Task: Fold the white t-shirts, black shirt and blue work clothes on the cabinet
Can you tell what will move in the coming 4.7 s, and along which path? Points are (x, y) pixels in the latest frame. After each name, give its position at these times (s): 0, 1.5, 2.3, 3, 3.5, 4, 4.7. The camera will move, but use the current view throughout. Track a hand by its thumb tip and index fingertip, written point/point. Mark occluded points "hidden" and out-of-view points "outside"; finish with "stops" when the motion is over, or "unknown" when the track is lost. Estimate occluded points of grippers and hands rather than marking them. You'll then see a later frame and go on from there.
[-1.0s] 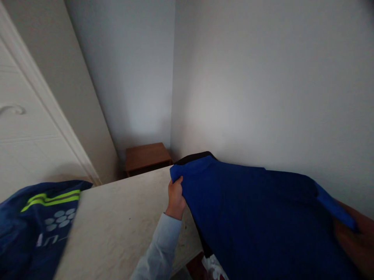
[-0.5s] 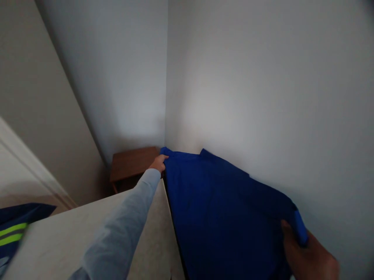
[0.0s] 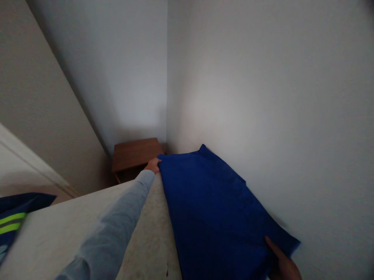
left hand: (159, 150)/(159, 151) (205, 199)/(199, 184) (206, 199)/(199, 184) (226, 256)/(217, 227) outside outside unknown
right hand: (264, 235)/(263, 233) (199, 153)/(198, 154) (204, 176)/(203, 166) (225, 184)/(222, 178) (189, 205)/(187, 188) (172, 216)/(172, 198) outside

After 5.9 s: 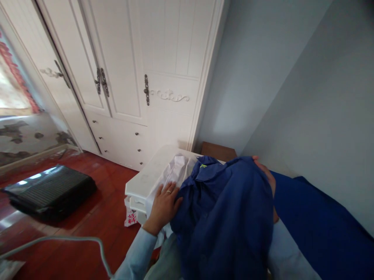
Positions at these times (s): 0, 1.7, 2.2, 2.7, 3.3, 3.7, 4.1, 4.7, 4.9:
blue work shirt with reflective stripes: (225, 218) (225, 230) (209, 218) (194, 217) (191, 249) (197, 255) (198, 269) (199, 248) (215, 279)
right hand: (249, 166)/(241, 156) (212, 193)/(207, 172) (271, 228)/(262, 203) (261, 228)/(255, 213) (242, 245)/(231, 216) outside/(250, 239) (280, 277)/(269, 267) (291, 268)/(292, 271) outside

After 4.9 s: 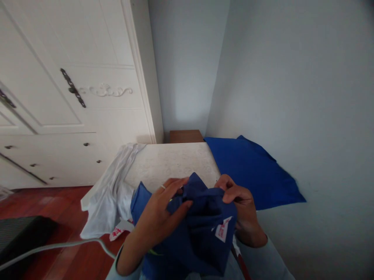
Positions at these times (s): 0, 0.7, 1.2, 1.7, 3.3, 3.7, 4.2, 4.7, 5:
blue work shirt with reflective stripes: (187, 233) (193, 230) (187, 210) (182, 207) (180, 187) (181, 189) (187, 187) stops
left hand: (190, 203)/(193, 180) (197, 180)/(188, 190) (182, 123)/(175, 143) (166, 79)/(166, 94) (157, 154)/(155, 150) (142, 158)/(142, 160) (145, 162)/(144, 163) (145, 148)/(142, 151) (146, 159)/(143, 160)
right hand: (220, 202)/(224, 202) (226, 173)/(227, 166) (224, 170)/(223, 149) (210, 170)/(202, 155) unknown

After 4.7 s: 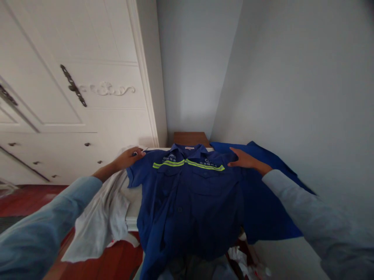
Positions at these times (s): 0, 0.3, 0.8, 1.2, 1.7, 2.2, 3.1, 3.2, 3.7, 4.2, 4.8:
blue work shirt with reflective stripes: (190, 202) (189, 203) (190, 199) (185, 197) (184, 200) (181, 198) stops
left hand: (145, 154)/(143, 156) (147, 166)/(143, 166) (139, 153)/(136, 156) (127, 155)/(127, 157) (155, 162)/(155, 155) (158, 167)/(157, 160) stops
right hand: (228, 163)/(228, 152) (231, 154)/(233, 155) (238, 159)/(243, 160) (240, 154)/(243, 156) (241, 167)/(242, 170) (249, 158)/(247, 156) (237, 165)/(239, 171) (236, 162)/(239, 169) (231, 175)/(225, 163) (224, 174)/(221, 166) (253, 157)/(251, 155)

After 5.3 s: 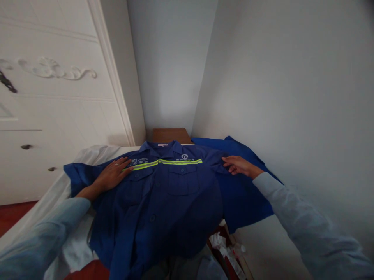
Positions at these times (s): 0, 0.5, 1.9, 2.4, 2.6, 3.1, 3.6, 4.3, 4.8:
blue work shirt with reflective stripes: (158, 201) (159, 203) (164, 204) (167, 204) (167, 204) (164, 207) (162, 202) stops
left hand: (132, 168)/(131, 162) (132, 168)/(132, 162) (90, 172)/(92, 170) (96, 173)/(95, 172) (90, 163)/(92, 164) (83, 165)/(81, 167) (95, 167)/(92, 161) (145, 160)/(142, 152) (143, 159)/(138, 152)
right hand: (221, 160)/(225, 161) (223, 171)/(228, 170) (221, 168)/(230, 171) (230, 159)/(231, 160) (226, 162)/(226, 159) (236, 169)/(237, 162) (231, 159)/(233, 154) (176, 156)/(176, 150) (186, 149)/(183, 146)

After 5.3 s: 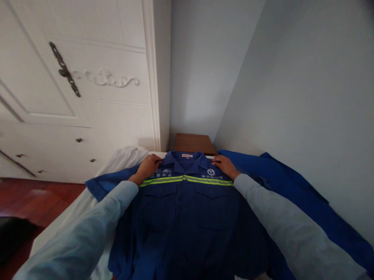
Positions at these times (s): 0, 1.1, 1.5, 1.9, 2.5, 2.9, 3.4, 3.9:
blue work shirt with reflective stripes: (186, 218) (181, 218) (181, 218) (182, 219) (180, 219) stops
left hand: (160, 161)/(162, 161) (153, 156)/(150, 157) (165, 159)/(164, 155) (165, 159)/(163, 157) (166, 160)/(162, 156) (180, 166)/(180, 155) (182, 169)/(180, 161) (183, 169)/(180, 161)
right hand: (212, 162)/(211, 163) (219, 157)/(218, 159) (211, 159)/(211, 161) (214, 157)/(214, 160) (233, 168)/(233, 167) (236, 169)/(234, 171) (244, 165)/(240, 166) (230, 165)/(227, 161)

